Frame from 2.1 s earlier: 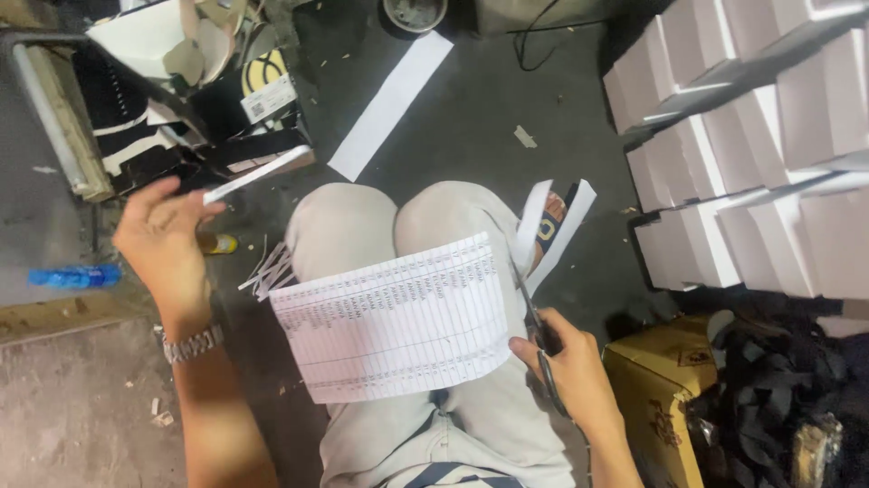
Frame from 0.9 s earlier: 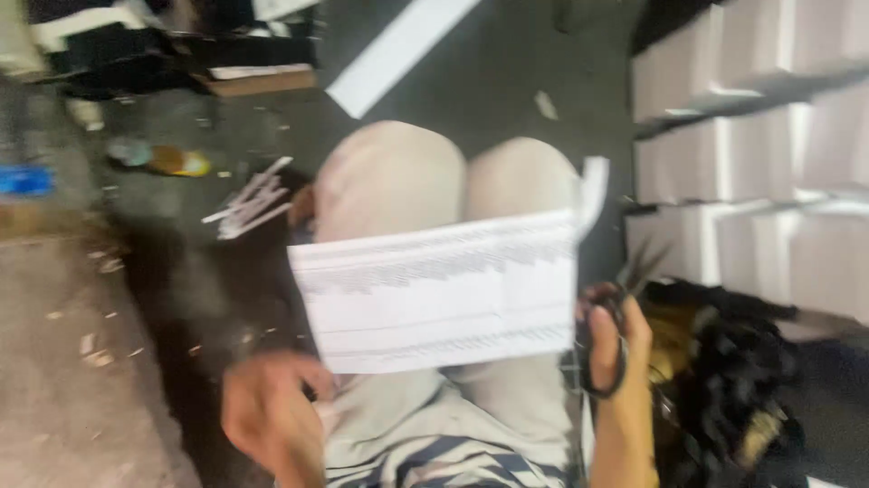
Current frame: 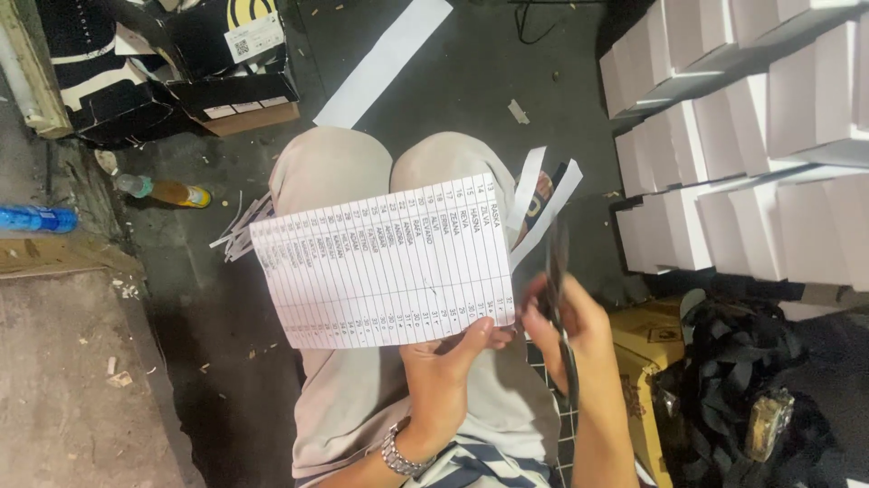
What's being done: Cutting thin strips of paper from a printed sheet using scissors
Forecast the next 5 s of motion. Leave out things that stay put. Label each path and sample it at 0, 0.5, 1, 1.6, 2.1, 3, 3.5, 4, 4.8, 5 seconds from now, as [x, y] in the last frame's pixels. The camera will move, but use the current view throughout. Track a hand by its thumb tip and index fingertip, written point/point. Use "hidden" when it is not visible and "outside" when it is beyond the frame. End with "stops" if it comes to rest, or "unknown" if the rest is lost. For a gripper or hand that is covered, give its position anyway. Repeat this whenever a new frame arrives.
black scissors: [558, 301] [528, 368] [521, 355] [521, 352] stops
right hand: [519, 314]/[525, 302] [506, 388]/[502, 351] [498, 378]/[503, 361] [498, 374]/[509, 372] [496, 375]/[508, 370] [505, 382]/[513, 377] [505, 381]/[512, 370] [505, 380]/[512, 375] [500, 372]/[514, 376] [496, 370]/[514, 376]

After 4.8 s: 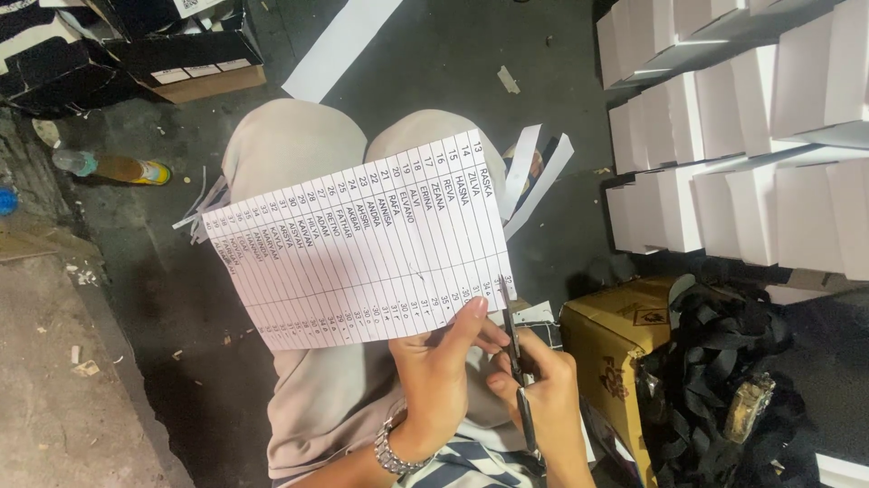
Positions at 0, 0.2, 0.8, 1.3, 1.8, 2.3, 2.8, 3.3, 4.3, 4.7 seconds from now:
black scissors: [515, 347] [514, 347] [516, 345] [514, 341] [515, 339] [514, 336] [516, 334] [516, 331] [517, 324] [517, 322]
left hand: [482, 303]/[486, 312] [482, 303]/[484, 311] [483, 305]/[487, 312] [483, 305]/[489, 322] [482, 303]/[490, 325] [482, 305]/[492, 328] [484, 306]/[488, 320] [484, 306]/[491, 321] [485, 307]/[491, 325] [485, 307]/[491, 333]
right hand: [490, 376]/[504, 375] [486, 373]/[504, 375] [497, 386]/[502, 367] [493, 377]/[504, 370] [492, 379]/[504, 368] [493, 374]/[501, 360] [492, 370]/[505, 363] [489, 364]/[499, 352] [492, 362]/[512, 355] [493, 359]/[506, 351]

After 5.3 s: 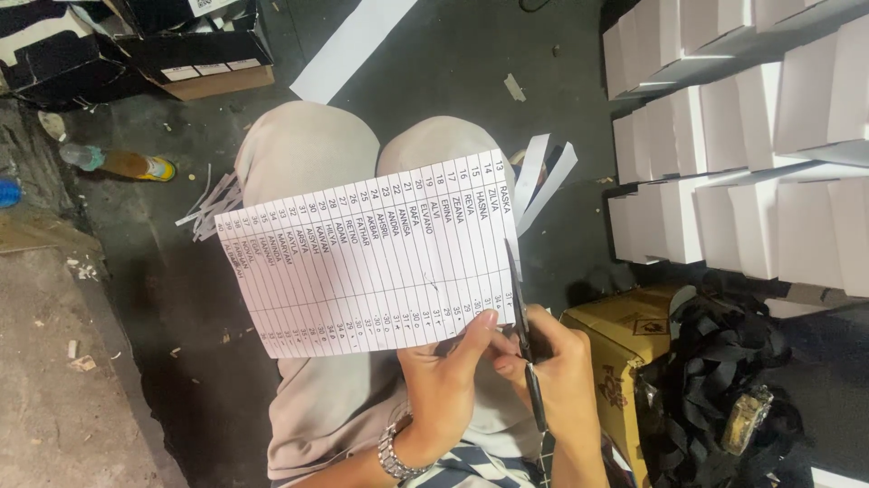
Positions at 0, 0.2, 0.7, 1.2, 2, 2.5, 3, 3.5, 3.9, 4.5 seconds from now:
black scissors: [523, 325] [523, 325] [521, 325] [522, 315] [521, 299] [518, 298] [517, 294] [517, 290] [517, 287] [516, 282]
left hand: [491, 314]/[494, 331] [493, 315]/[494, 333] [492, 315]/[495, 339] [485, 390]/[485, 423] [484, 249]/[461, 182] stops
right hand: [499, 363]/[509, 355] [498, 360]/[514, 358] [493, 355]/[516, 358] [486, 336]/[501, 331] [494, 323]/[509, 319] [485, 318]/[506, 315] [488, 317]/[501, 311] [485, 316]/[501, 311] [486, 313]/[495, 300] [486, 309]/[490, 291]

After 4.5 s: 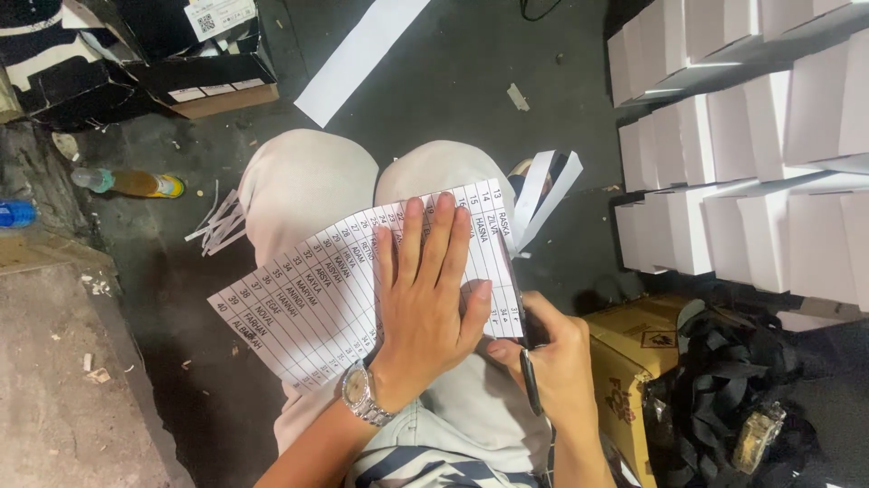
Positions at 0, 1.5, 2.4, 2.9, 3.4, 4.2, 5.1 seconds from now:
black scissors: [520, 312] [519, 304] [519, 300] [518, 297] [517, 293] [518, 289] [518, 278]
right hand: [489, 343]/[494, 318] [480, 327]/[495, 319] [478, 320]/[493, 308] [477, 320]/[496, 311] [474, 313]/[496, 311] [478, 306]/[503, 308] [477, 297]/[496, 291]

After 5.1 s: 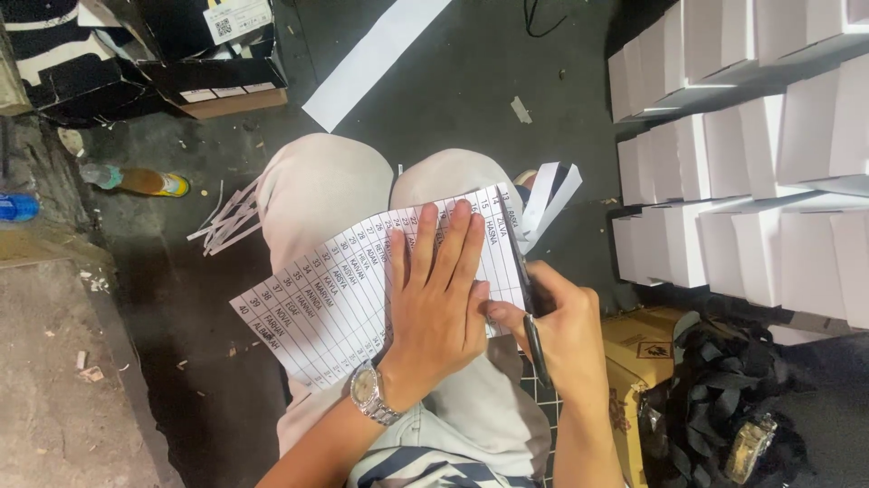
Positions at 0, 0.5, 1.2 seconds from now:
printed paper sheet: [387, 286] [379, 295] [383, 303]
left hand: [480, 281]/[479, 219] [472, 285]/[462, 216] [504, 201]/[503, 213]

